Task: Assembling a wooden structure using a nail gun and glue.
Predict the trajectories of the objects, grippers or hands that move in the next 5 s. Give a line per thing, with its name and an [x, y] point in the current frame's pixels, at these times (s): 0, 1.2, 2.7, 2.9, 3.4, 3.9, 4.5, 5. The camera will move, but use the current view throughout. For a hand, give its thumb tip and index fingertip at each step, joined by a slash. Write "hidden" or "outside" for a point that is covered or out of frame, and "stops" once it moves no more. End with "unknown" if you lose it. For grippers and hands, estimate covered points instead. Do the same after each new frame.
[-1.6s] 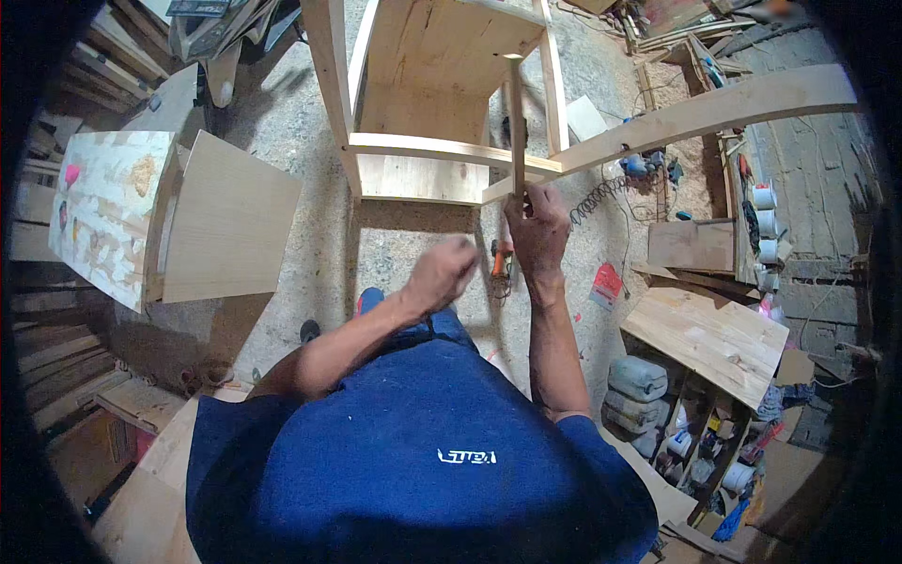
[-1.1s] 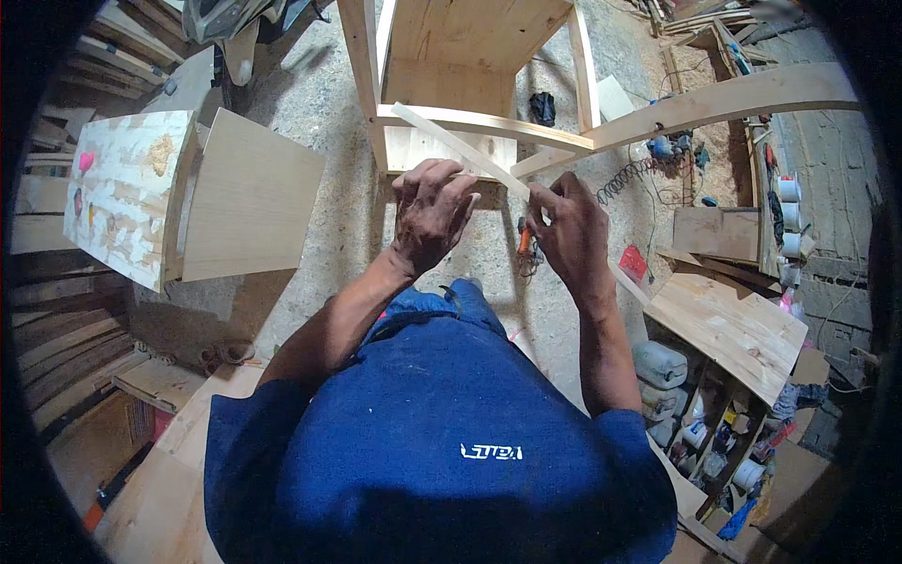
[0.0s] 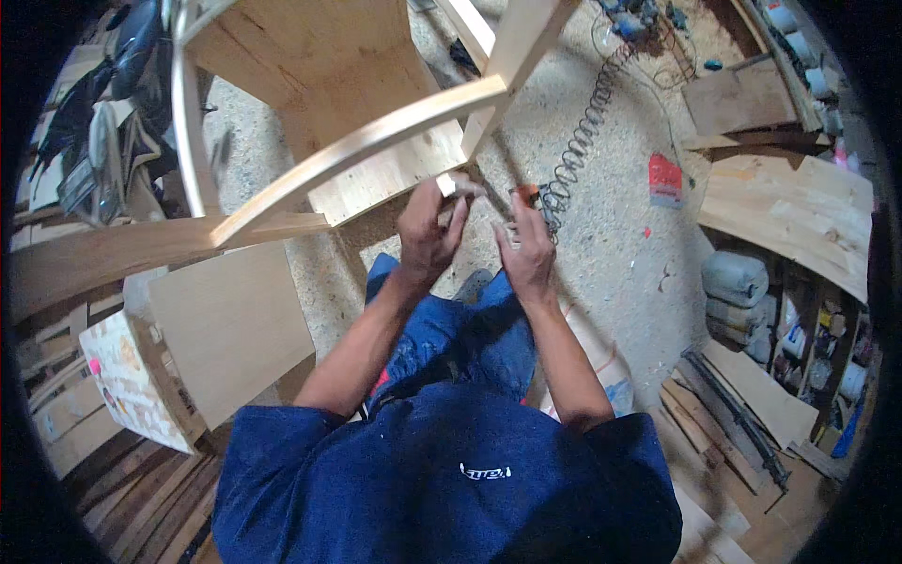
thin wooden strip: [454, 185] [473, 122] [480, 109] [478, 108] [481, 111] [486, 118] [486, 123] [482, 127]
left hand: [463, 201]/[460, 186] [477, 127]/[473, 121] [484, 123]/[480, 118] [484, 124]/[480, 120] [489, 121]/[483, 112] [503, 97]/[492, 84] [495, 95]/[481, 80] [486, 86]/[476, 75]
right hand: [502, 227]/[516, 199] [525, 237]/[534, 226] [492, 130]/[529, 116] [486, 92]/[511, 81] [501, 95]/[513, 87] [508, 177]/[526, 168] [504, 202]/[520, 191] [499, 219]/[511, 204]

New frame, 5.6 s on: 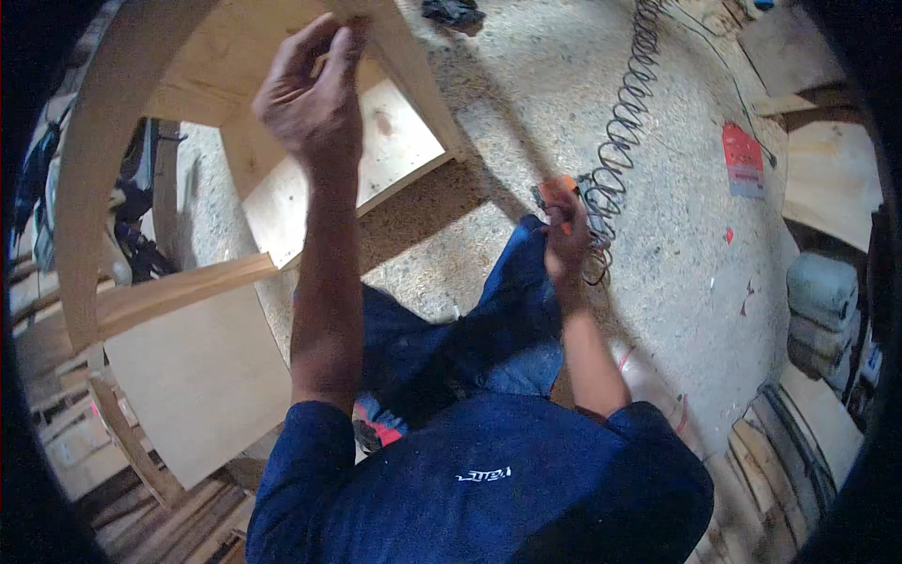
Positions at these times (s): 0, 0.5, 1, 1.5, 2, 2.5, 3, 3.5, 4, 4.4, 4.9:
thin wooden strip: [388, 63] [414, 82] [436, 104] [439, 103] [398, 58] outside [359, 5] [318, 102] [346, 126] [321, 136] outside
orange pneumatic nail gun: [562, 197] [562, 197] [562, 197] [562, 197] [560, 202] [601, 210] [315, 165] [288, 94] [261, 101] [291, 91] [308, 117]
left hand: [342, 34]/[334, 19] [446, 154]/[438, 140] [449, 151]/[440, 141] [448, 151]/[440, 144] [419, 77]/[384, 56] [416, 15]/outside [425, 4]/outside [406, 52]/outside [449, 35]/outside [412, 50]/outside [403, 72]/[393, 18]
right hand: [552, 210]/[568, 193] [572, 205]/[585, 186] [546, 270]/[561, 260] [541, 266]/[550, 260] [556, 214]/[570, 198] [588, 227]/[598, 222] [396, 238]/[313, 152] [354, 189]/[285, 79] [296, 180]/[268, 101] [355, 194]/[321, 104] [374, 192]/[318, 103]

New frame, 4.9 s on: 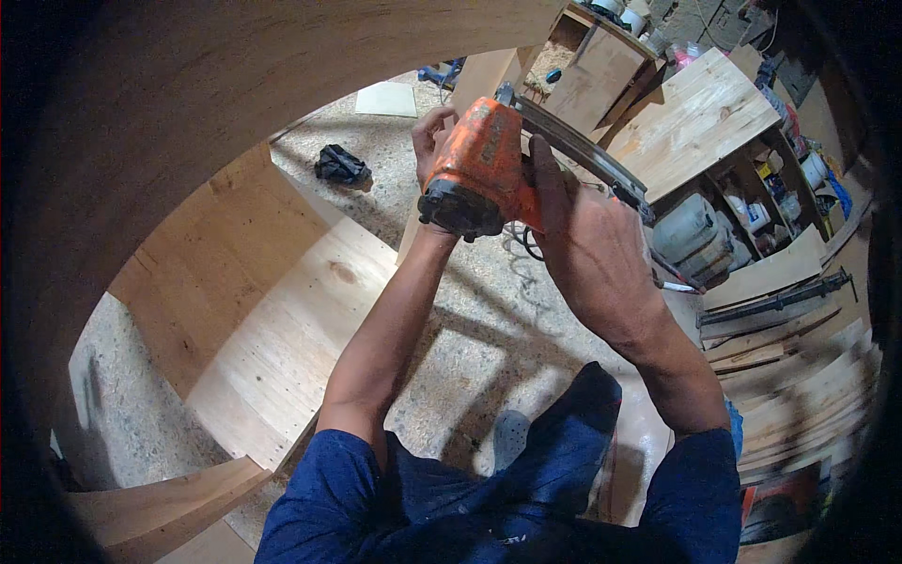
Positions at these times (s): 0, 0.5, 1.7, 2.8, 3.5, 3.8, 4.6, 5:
thin wooden strip: [476, 82] [476, 83] [472, 97] [457, 130] [454, 142] [448, 150] [450, 153] [435, 179]
orange pneumatic nail gun: [486, 166] [484, 169] [466, 198] [446, 236] [443, 253] [434, 264] [449, 269] [432, 297]
left hand: [501, 157]/[488, 120] [509, 166]/[483, 131] [490, 174]/[478, 162] [472, 220]/[456, 212] [442, 221]/[431, 212] [431, 229]/[425, 219] [442, 234]/[431, 221] [431, 268]/[419, 263]
right hand: [550, 216]/[543, 142] [551, 209]/[548, 149] [509, 244]/[518, 180] [473, 281]/[492, 223] [458, 301]/[483, 241] [452, 309]/[473, 254] [455, 310]/[485, 261] [451, 330]/[469, 287]

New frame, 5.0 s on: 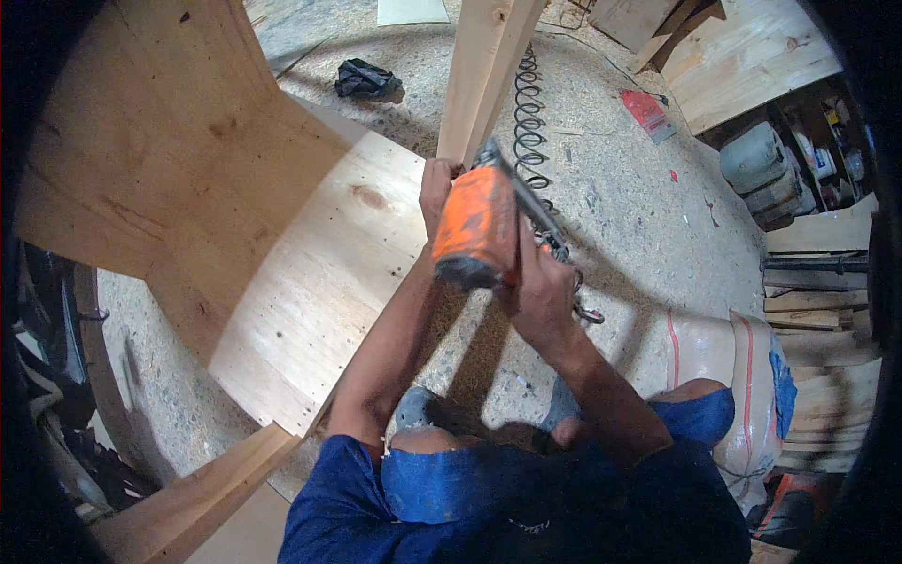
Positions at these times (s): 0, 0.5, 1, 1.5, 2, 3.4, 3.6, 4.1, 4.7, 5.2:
thin wooden strip: [472, 70] [470, 81] [469, 83] [467, 87] [467, 98] [462, 135] [462, 135] [462, 135] [449, 128] [458, 139]
orange pneumatic nail gun: [479, 223] [466, 222] [465, 218] [508, 241] [489, 238] [501, 254] [455, 255] [443, 261] [468, 272] [443, 258]
left hand: [478, 184]/[462, 177] [482, 191]/[465, 183] [479, 197]/[470, 181] [470, 184]/[459, 175] [471, 186]/[458, 175] [426, 182]/[418, 178] [452, 250]/[437, 224] [439, 219]/[420, 197] [462, 199]/[455, 183] [431, 237]/[424, 223]
right hand: [506, 264]/[529, 208] [483, 263]/[510, 202] [487, 262]/[508, 206] [511, 280]/[535, 235] [496, 278]/[523, 229] [506, 293]/[527, 252] [473, 295]/[481, 254] [468, 297]/[472, 256] [484, 314]/[498, 268] [470, 293]/[472, 252]

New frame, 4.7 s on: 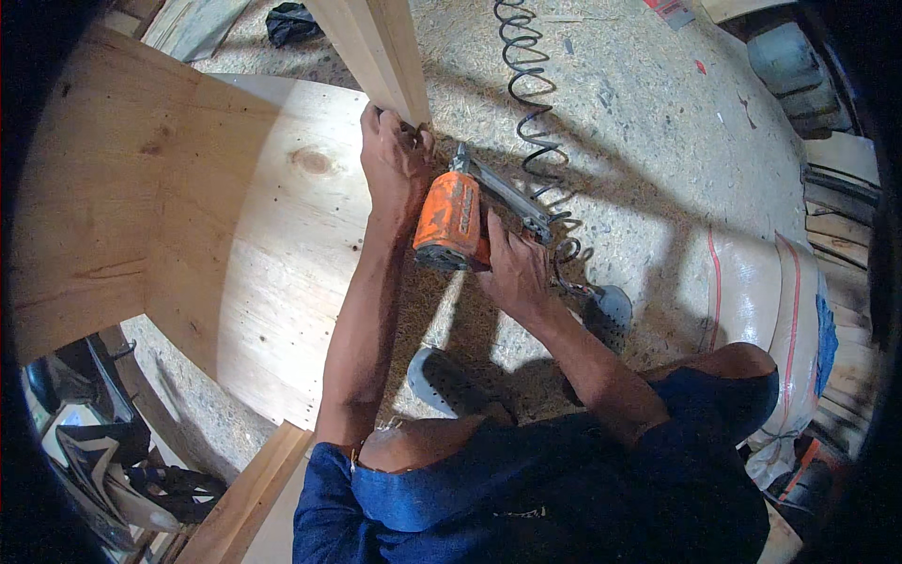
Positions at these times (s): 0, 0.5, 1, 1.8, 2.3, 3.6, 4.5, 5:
thin wooden strip: [359, 54] [356, 72] [356, 72] [356, 72] [356, 72] [351, 21] hidden hidden
orange pneumatic nail gun: [454, 219] [408, 217] [400, 209] [395, 208] [391, 206] [598, 121] [570, 145] [570, 145]
left hand: [425, 131]/[410, 114] [378, 202]/[373, 180] [409, 234]/[354, 179] [406, 235]/[337, 172] [404, 239]/[326, 167] [420, 111]/[372, 76] [414, 126]/[381, 97] [495, 470]/[471, 459]
right hand: [482, 265]/[490, 209] [457, 247]/[448, 199] [452, 233]/[445, 190] [453, 232]/[446, 181] [439, 243]/[449, 180] [598, 160]/[615, 123] [603, 219]/[593, 183] [742, 405]/[741, 389]

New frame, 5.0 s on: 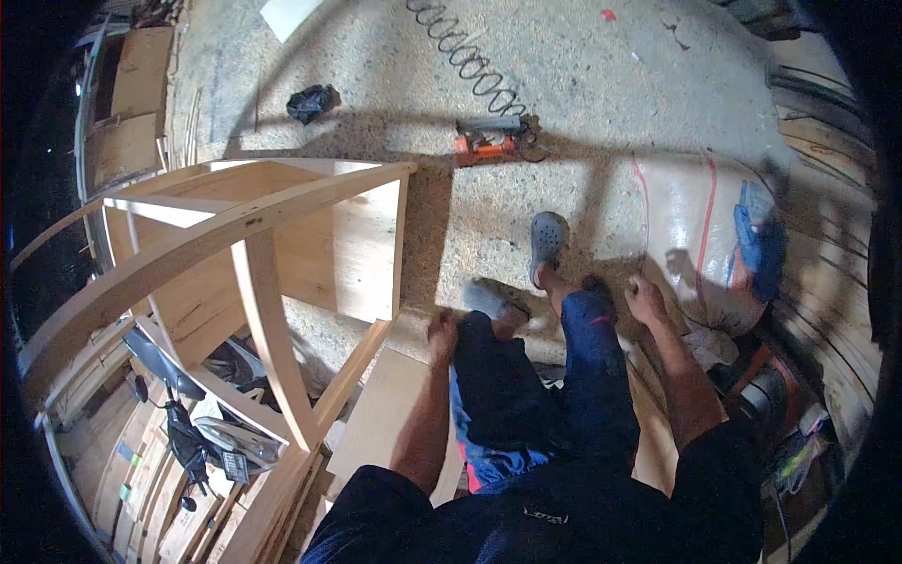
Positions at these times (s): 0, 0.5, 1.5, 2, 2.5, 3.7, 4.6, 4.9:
left hand: [454, 313]/[450, 311] [489, 392]/[491, 386] [630, 193]/[617, 189] [553, 134]/[550, 141] [509, 21]/[513, 30] [302, 25]/[314, 24] outside outside
right hand: [626, 290]/[630, 279] [643, 336]/[647, 321] [784, 167]/[780, 167] [742, 7]/[736, 8] unknown

